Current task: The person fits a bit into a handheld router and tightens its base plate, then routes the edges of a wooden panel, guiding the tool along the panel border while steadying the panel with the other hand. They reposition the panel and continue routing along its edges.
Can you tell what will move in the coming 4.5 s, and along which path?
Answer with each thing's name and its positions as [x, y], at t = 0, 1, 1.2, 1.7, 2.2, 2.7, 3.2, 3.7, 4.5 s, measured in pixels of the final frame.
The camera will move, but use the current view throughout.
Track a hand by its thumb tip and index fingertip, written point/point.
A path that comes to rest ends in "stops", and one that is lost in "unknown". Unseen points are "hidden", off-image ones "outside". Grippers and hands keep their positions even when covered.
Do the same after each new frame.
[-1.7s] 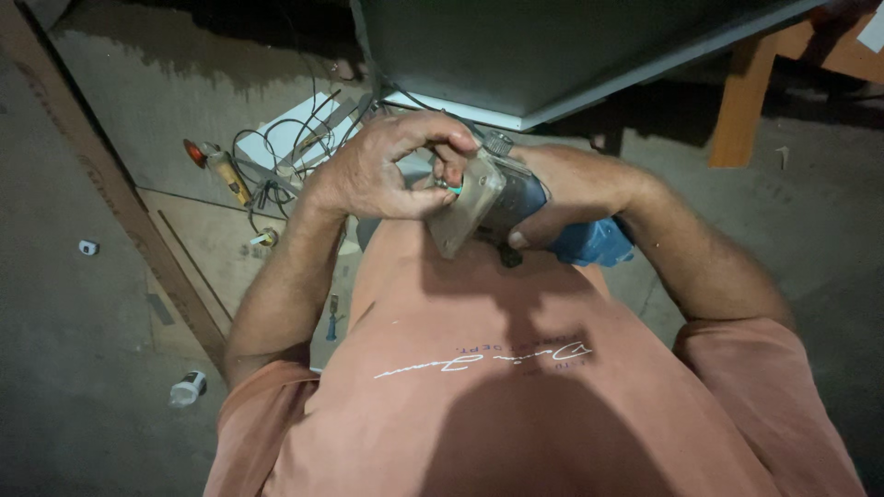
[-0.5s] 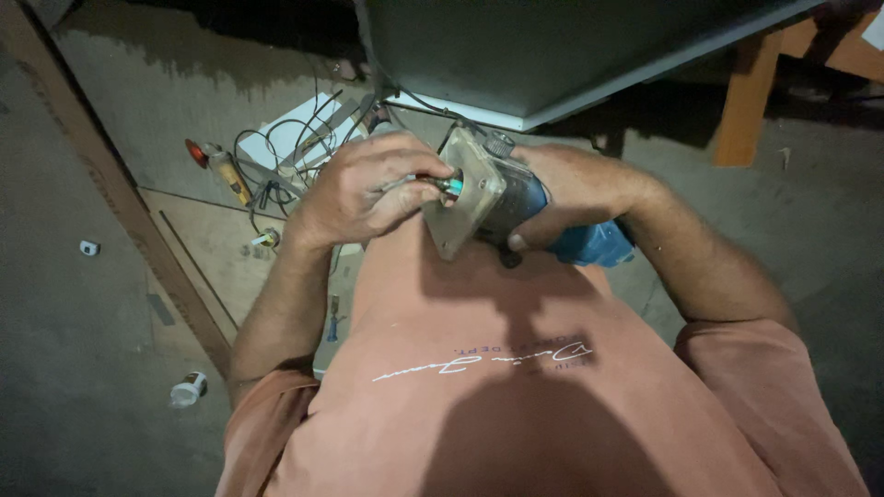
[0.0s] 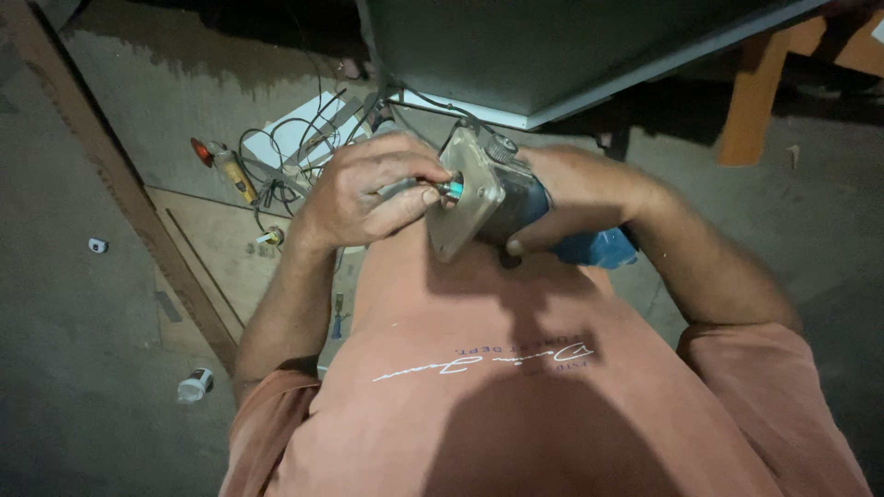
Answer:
blue handheld router with square base plate: [511, 204] [502, 204] [504, 204] [503, 206] [505, 198] [521, 186] [525, 184] [534, 183] [536, 178]
left hand: [431, 193]/[439, 175] [427, 199]/[434, 174] [425, 198]/[435, 159] [426, 200]/[433, 169] [437, 191]/[428, 172] [424, 183]/[426, 154] [424, 183]/[419, 119] [437, 187]/[431, 136] [428, 192]/[432, 145]
right hand: [520, 253]/[497, 180] [512, 258]/[484, 173] [509, 260]/[482, 167] [510, 261]/[490, 159] [503, 256]/[485, 140] [494, 258]/[502, 98] [495, 259]/[514, 114] [493, 243]/[484, 105] [489, 260]/[471, 103]

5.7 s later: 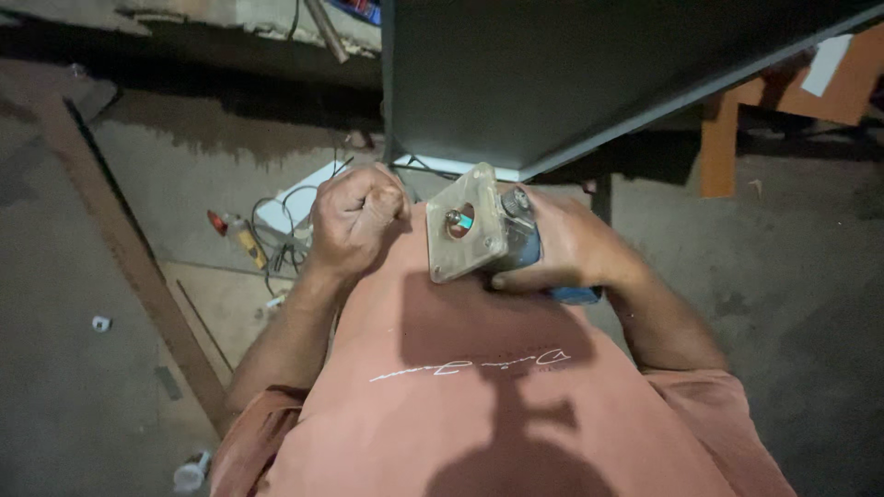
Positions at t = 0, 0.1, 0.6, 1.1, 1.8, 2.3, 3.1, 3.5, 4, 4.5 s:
blue handheld router with square base plate: [508, 240] [509, 244] [524, 277] [658, 221] [751, 267] [753, 289] [745, 266] [752, 257] [756, 267] [714, 252]
left hand: [398, 187]/[397, 205] [406, 189]/[408, 188] [449, 238]/[451, 217] [555, 258]/[560, 206] [685, 251]/[688, 212] [721, 301]/[679, 278] [698, 278]/[701, 241] [703, 295]/[729, 262] [747, 315]/[747, 279] [673, 252]/[646, 246]
right hand: [500, 289]/[497, 191] [502, 291]/[491, 210] [513, 317]/[505, 248] [694, 246]/[659, 138] [812, 302]/[741, 174] [837, 281]/[750, 182] [806, 253]/[707, 174] [811, 246]/[717, 169] [799, 239]/[707, 161] [785, 237]/[694, 164]

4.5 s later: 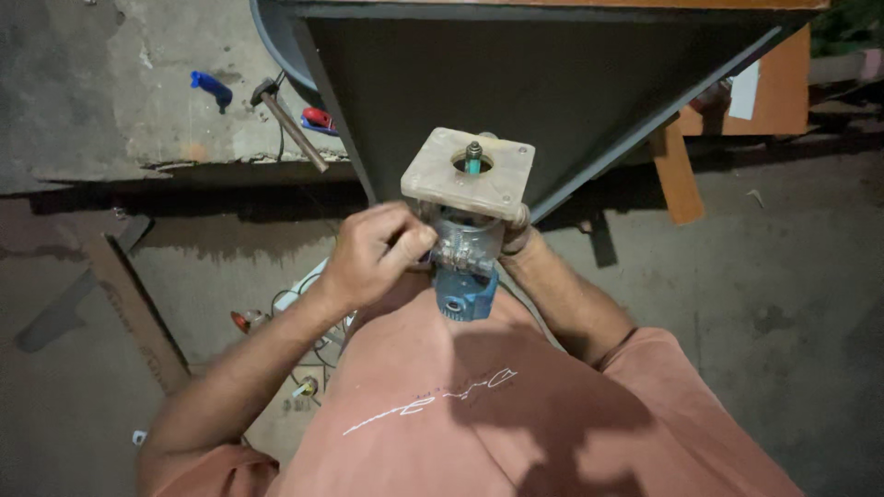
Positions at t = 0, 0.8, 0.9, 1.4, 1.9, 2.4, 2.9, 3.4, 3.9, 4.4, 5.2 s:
blue handheld router with square base plate: [468, 232] [472, 235] [471, 236] [464, 243] [471, 242] [456, 249] [447, 259] [444, 273] [458, 265] stops
left hand: [425, 237]/[416, 238] [449, 280]/[421, 253] [450, 261]/[419, 255] [427, 245]/[417, 270] [443, 284]/[427, 250] [428, 290]/[412, 249] [419, 300]/[402, 267] [407, 291]/[403, 279] [403, 259]/[411, 268] [419, 279]/[407, 262] [419, 297]/[398, 287]
right hand: [510, 210]/[442, 169] [516, 216]/[448, 176] [515, 220]/[449, 178] [513, 223]/[445, 181] [517, 222]/[448, 181] [506, 227]/[437, 189] [495, 237]/[428, 199] [499, 256]/[428, 214] [509, 245]/[434, 211] [498, 231]/[434, 209] [500, 225]/[433, 212]

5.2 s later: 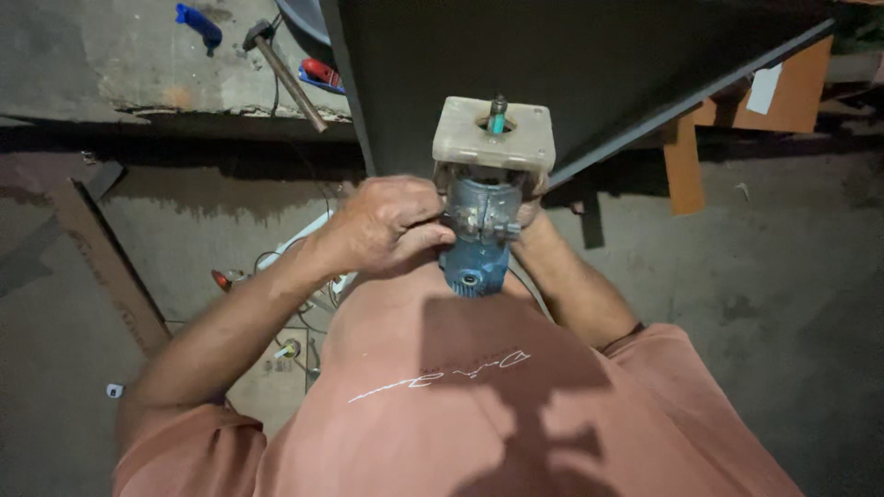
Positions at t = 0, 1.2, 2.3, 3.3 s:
blue handheld router with square base plate: [485, 203] [333, 114] [262, 116] [239, 134]
left hand: [445, 239]/[421, 227] [343, 156]/[326, 66] [340, 178]/[275, 53] [348, 188]/[314, 110]
right hand: [543, 161]/[462, 143] [392, 137]/[332, 119] [266, 213]/outside [227, 186]/[196, 89]

